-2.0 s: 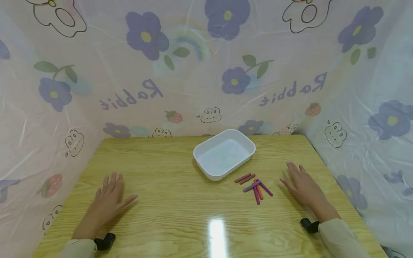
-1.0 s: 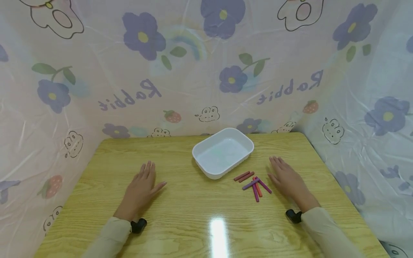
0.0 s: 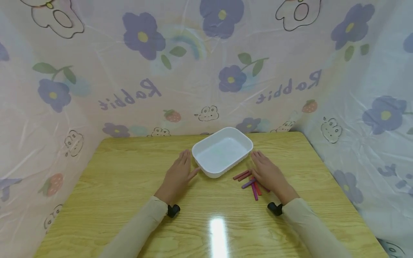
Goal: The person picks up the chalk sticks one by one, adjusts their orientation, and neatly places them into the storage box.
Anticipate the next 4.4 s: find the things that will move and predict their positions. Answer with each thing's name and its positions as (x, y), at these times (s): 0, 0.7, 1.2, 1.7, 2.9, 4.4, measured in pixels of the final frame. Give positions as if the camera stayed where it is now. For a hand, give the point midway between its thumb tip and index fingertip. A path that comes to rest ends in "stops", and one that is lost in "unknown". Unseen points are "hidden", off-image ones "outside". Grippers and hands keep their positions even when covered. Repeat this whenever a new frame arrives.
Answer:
white plastic storage box: (222, 152) (224, 151) (226, 150) (226, 150) (217, 154) (204, 160)
right hand: (253, 162) (245, 161) (245, 160) (245, 161) (234, 170) (214, 185)

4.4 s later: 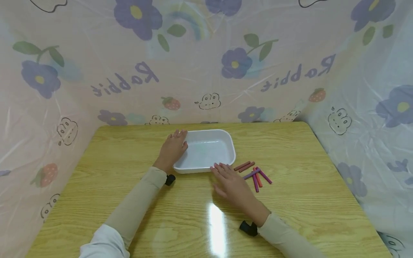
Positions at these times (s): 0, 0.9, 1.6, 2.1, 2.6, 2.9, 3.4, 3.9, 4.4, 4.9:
white plastic storage box: (204, 151) (198, 155) (195, 160) (195, 163) stops
left hand: (188, 137) (182, 141) (180, 146) (180, 147) (180, 147) (179, 147) (166, 148) (165, 169) (163, 175) (165, 174)
right hand: (214, 178) (208, 184) (205, 191) (205, 193) (204, 194) (206, 190) (239, 169) (250, 173) stops

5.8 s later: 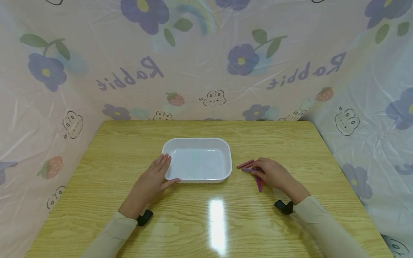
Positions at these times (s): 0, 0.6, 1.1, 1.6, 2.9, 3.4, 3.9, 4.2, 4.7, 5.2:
dull purple chalk stick: (250, 171) (246, 161) (232, 155) (216, 154) (203, 157) stops
right hand: (254, 172) (248, 163) (233, 156) (217, 155) (202, 157) (202, 159) stops

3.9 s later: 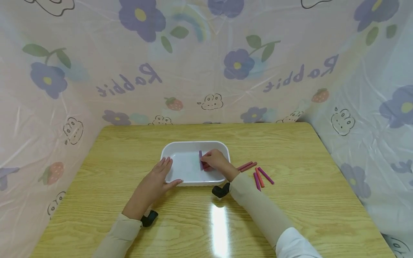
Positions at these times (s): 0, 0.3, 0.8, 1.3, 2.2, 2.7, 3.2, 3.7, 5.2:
dull purple chalk stick: (201, 161) (202, 161) (201, 161) (201, 161) (184, 165) stops
right hand: (201, 161) (201, 161) (201, 162) (201, 163) (201, 162) (203, 159) (202, 156) (201, 149) (246, 155)

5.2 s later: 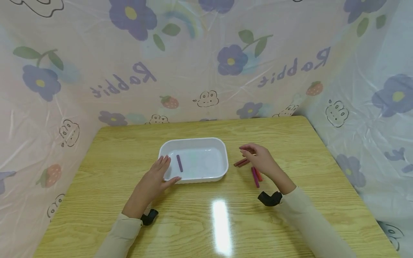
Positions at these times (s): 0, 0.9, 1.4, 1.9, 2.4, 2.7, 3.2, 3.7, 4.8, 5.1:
magenta chalk stick: hidden (263, 170) (262, 169) (263, 169) (263, 169) (263, 169) (263, 163) (259, 161) (247, 156) (240, 153)
right hand: (242, 151) (267, 167) (264, 169) (264, 170) (264, 170) (265, 169) (264, 163) (261, 158) (249, 156) (242, 153)

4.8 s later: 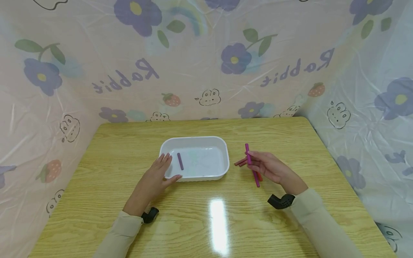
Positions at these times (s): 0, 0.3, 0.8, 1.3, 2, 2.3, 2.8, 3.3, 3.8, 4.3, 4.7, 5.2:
magenta chalk stick: (248, 156) (242, 153) (229, 150) (218, 152) (206, 152) (201, 153) (198, 155) (196, 158) stops
right hand: (251, 155) (244, 152) (231, 150) (220, 153) (207, 152) (202, 153) (199, 156) (196, 158) stops

